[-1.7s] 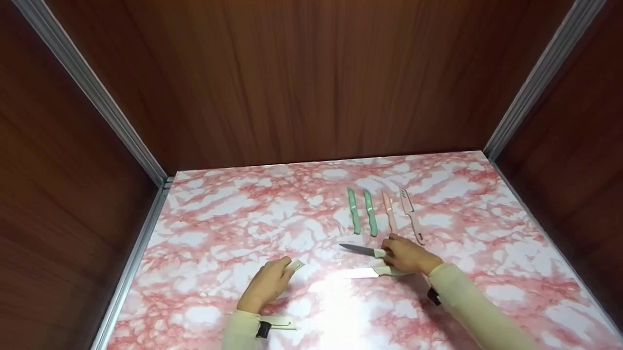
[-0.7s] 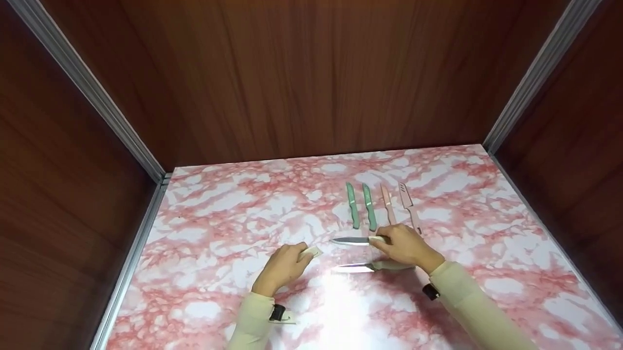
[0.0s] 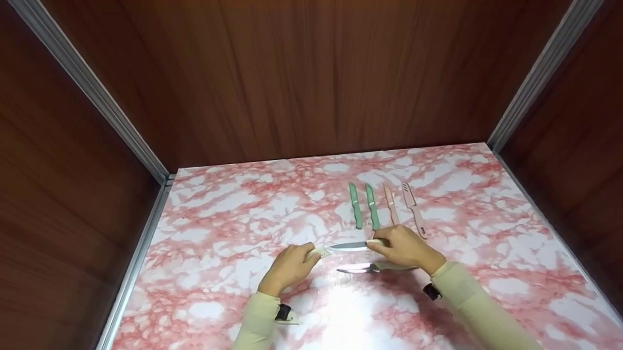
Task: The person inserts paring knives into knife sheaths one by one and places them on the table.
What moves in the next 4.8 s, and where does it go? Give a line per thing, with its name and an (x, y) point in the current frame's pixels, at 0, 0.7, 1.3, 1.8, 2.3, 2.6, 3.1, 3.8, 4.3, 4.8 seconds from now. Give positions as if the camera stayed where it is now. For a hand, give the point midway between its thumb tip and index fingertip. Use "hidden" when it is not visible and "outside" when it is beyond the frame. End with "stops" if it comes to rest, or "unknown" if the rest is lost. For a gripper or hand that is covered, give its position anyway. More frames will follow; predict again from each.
cream-handled paring knife: (368, 245) (366, 245) (366, 246) (366, 246) (366, 246) (366, 247) (366, 251) (366, 258) stops
cream knife sheath: (313, 254) (313, 253) (313, 254) (312, 255) (313, 256) (313, 256) (314, 260) (318, 266) stops
left hand: (321, 255) (319, 255) (317, 255) (318, 256) (319, 257) (319, 258) (320, 261) (323, 267) stops
right hand: (377, 244) (374, 243) (374, 245) (375, 246) (375, 245) (374, 245) (373, 249) (372, 256) stops

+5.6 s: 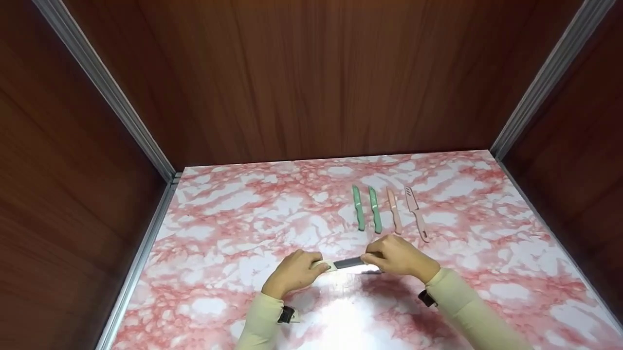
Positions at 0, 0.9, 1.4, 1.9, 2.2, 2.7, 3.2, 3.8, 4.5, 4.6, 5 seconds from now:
cream-handled paring knife: (363, 260) (357, 260) (354, 259) (352, 259) (350, 259) (349, 259) (348, 258) (350, 257) (383, 239) (387, 235) (412, 217)
cream knife sheath: (321, 265) (326, 263) (329, 262) (331, 261) (332, 260) (332, 261) (332, 260) (332, 260) (361, 236) (365, 230) (395, 205)
cream knife sheath: (296, 318) (296, 318) (296, 318) (296, 318) (296, 318) (296, 318) (296, 318) (296, 318) (296, 318) (296, 318) (282, 313)
left hand: (329, 267) (335, 265) (337, 263) (340, 263) (340, 263) (341, 262) (341, 262) (338, 261) (299, 286) (298, 293) (296, 314)
right hand: (371, 259) (364, 259) (363, 258) (360, 258) (358, 258) (358, 258) (359, 258) (357, 257) (389, 240) (392, 237) (419, 219)

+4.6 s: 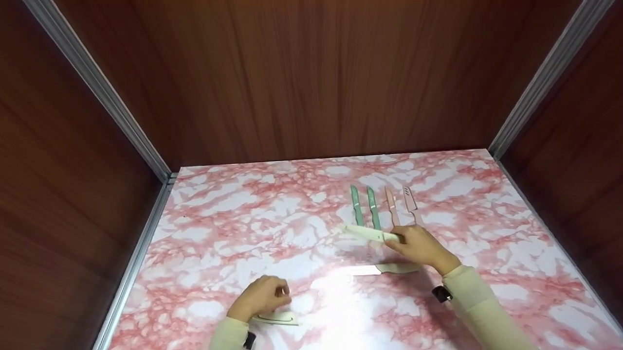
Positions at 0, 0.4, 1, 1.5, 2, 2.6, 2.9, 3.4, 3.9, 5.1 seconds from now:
cream-handled paring knife: (386, 236) (411, 218) (440, 216) (438, 217) stops
cream knife sheath: (364, 231) (394, 206) (427, 199) stops
cream-handled paring knife: (379, 268) (379, 268) (379, 268) (379, 268) (379, 268) (379, 268) (379, 268) (379, 273) (381, 271) (392, 246)
cream knife sheath: (277, 318) (282, 316) (282, 317) (280, 306) (279, 297) (285, 280) (285, 278) (288, 279) (301, 279) (347, 243)
left hand: (296, 295) (294, 317) (293, 316) (291, 311) (294, 297) (298, 276) (298, 272) (298, 271) (304, 273) (328, 257)
right hand: (391, 239) (418, 219) (445, 217) (445, 218) (441, 218) (433, 215) (416, 228) (395, 263) (395, 266) (397, 250)

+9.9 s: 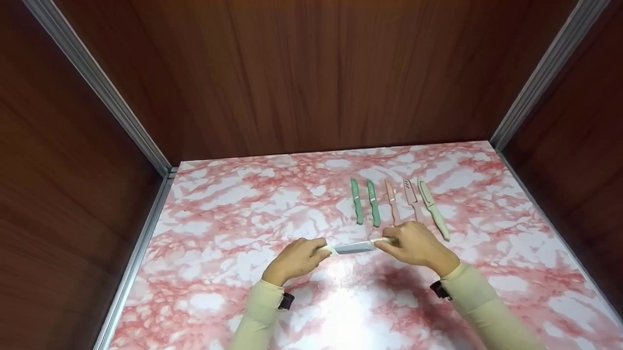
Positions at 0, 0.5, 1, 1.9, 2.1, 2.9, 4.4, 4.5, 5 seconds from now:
cream-handled paring knife: (373, 244) (372, 245) (372, 247) (368, 248) (366, 248) (362, 248) (358, 249) stops
right hand: (387, 243) (386, 243) (387, 245) (383, 247) (381, 246) (376, 247) (372, 249) stops

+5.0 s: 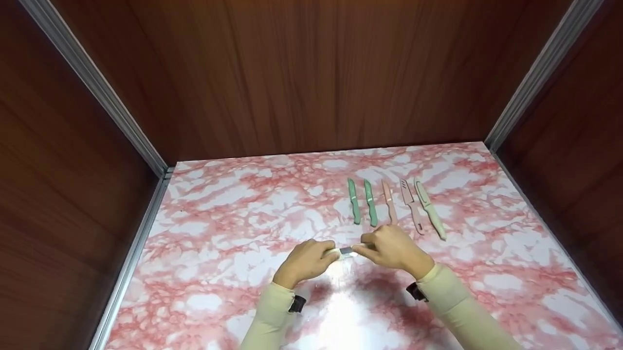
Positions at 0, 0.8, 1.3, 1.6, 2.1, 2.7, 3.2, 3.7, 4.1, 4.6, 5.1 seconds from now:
cream-handled paring knife: (353, 249) (350, 247) (349, 247) (348, 247) (347, 247) (346, 247) (346, 247) (362, 247) (383, 233) (420, 210) (454, 209)
cream knife sheath: (330, 252) (331, 250) (331, 250) (331, 250) (333, 249) (332, 249) (334, 249) (340, 251) (358, 234) (401, 199) (440, 193)
left hand: (337, 253) (338, 251) (339, 251) (339, 250) (340, 250) (341, 250) (342, 250) (335, 252) (312, 249) (284, 251) (279, 254)
right hand: (368, 248) (365, 248) (362, 248) (363, 247) (361, 247) (360, 247) (359, 248) (371, 247) (391, 234) (428, 215) (457, 212)

